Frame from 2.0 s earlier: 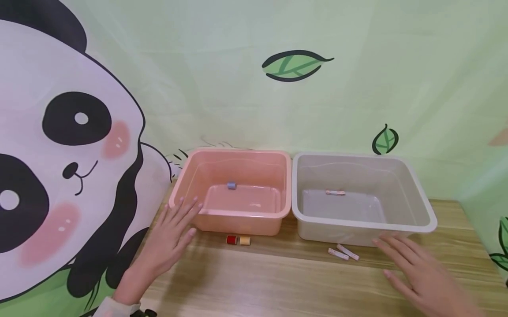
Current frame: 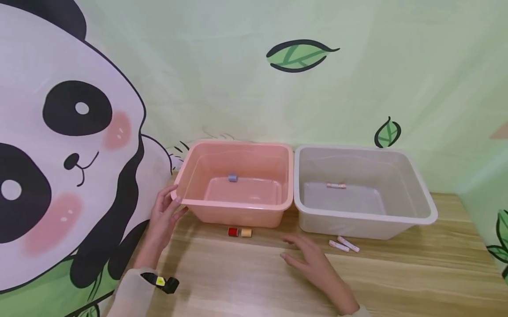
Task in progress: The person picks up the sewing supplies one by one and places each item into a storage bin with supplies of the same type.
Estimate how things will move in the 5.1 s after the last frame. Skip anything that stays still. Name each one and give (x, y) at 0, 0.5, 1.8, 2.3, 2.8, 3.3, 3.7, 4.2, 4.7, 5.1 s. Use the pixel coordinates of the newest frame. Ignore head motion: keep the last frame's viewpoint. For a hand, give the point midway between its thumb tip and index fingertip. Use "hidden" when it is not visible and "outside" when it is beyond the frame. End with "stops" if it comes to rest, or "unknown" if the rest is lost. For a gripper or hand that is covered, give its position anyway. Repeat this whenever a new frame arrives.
yellow thread spool: (246, 232) (246, 232) (246, 233) (246, 233) (257, 233) (262, 233) (264, 231) (267, 222) (270, 209) (266, 195)
right hand: (276, 239) (264, 231) (247, 227) (248, 229) (257, 229) (263, 229) (265, 227) (268, 219) (269, 206) (265, 194)

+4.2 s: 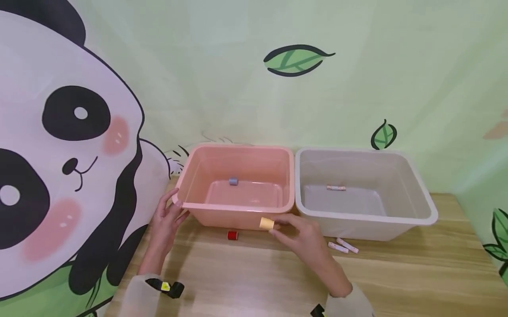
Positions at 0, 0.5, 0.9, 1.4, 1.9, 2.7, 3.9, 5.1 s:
yellow thread spool: (267, 224) (270, 211) (265, 197) (262, 178) (254, 160) (246, 146) (248, 152) (261, 190)
right hand: (267, 222) (268, 208) (265, 196) (261, 179) (253, 161) (246, 150) (245, 153) (249, 157)

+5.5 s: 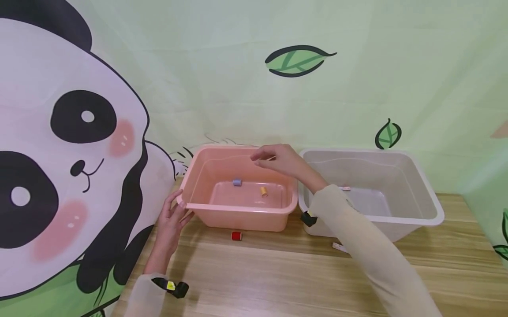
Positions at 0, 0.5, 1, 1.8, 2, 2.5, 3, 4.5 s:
right hand: (251, 161) (255, 170) (256, 196) (247, 234) (246, 233) (240, 228) (239, 229) (238, 233)

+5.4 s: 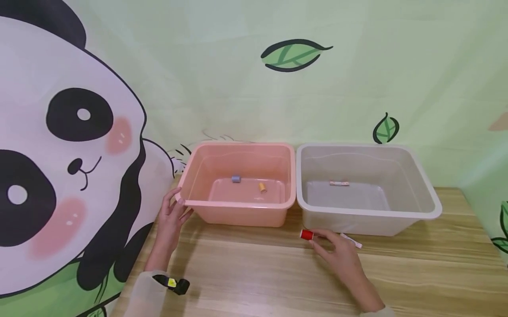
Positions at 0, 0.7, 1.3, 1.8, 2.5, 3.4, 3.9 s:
red thread spool: (307, 234) (311, 225) (303, 218) (293, 208) (283, 193) (272, 180) (263, 169)
right hand: (304, 231) (307, 222) (300, 216) (292, 206) (282, 191) (272, 180) (264, 170)

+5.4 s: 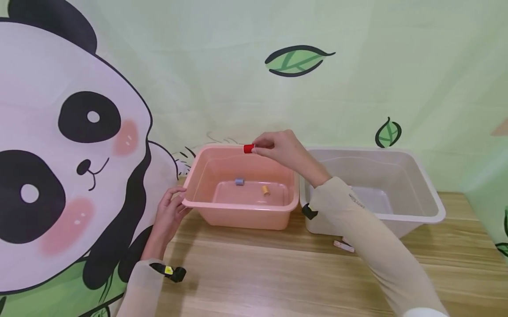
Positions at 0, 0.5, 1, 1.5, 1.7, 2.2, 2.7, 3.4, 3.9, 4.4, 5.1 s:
red thread spool: (249, 149) (250, 145) (249, 151) (247, 155) (257, 177) hidden hidden hidden hidden hidden hidden
right hand: (251, 150) (251, 146) (249, 151) (246, 156) (246, 154) (252, 153) (266, 161) (296, 189) (307, 198) (318, 197) (337, 208)

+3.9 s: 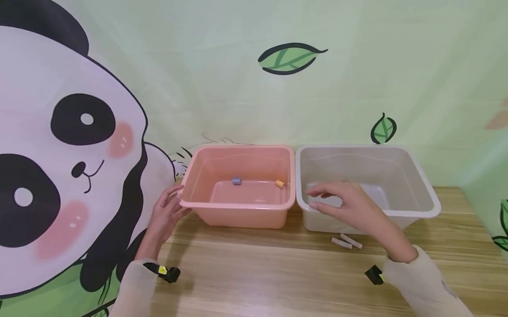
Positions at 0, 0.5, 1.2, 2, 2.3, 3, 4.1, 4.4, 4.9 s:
pale pink chalk stick: (351, 241) (351, 241) (351, 241) (351, 241) (351, 241) (351, 241) (351, 240) (354, 241) (361, 239)
right hand: (303, 196) (314, 195) (332, 205) (336, 227) (342, 230) (347, 235) (346, 239) (349, 237) (354, 237)

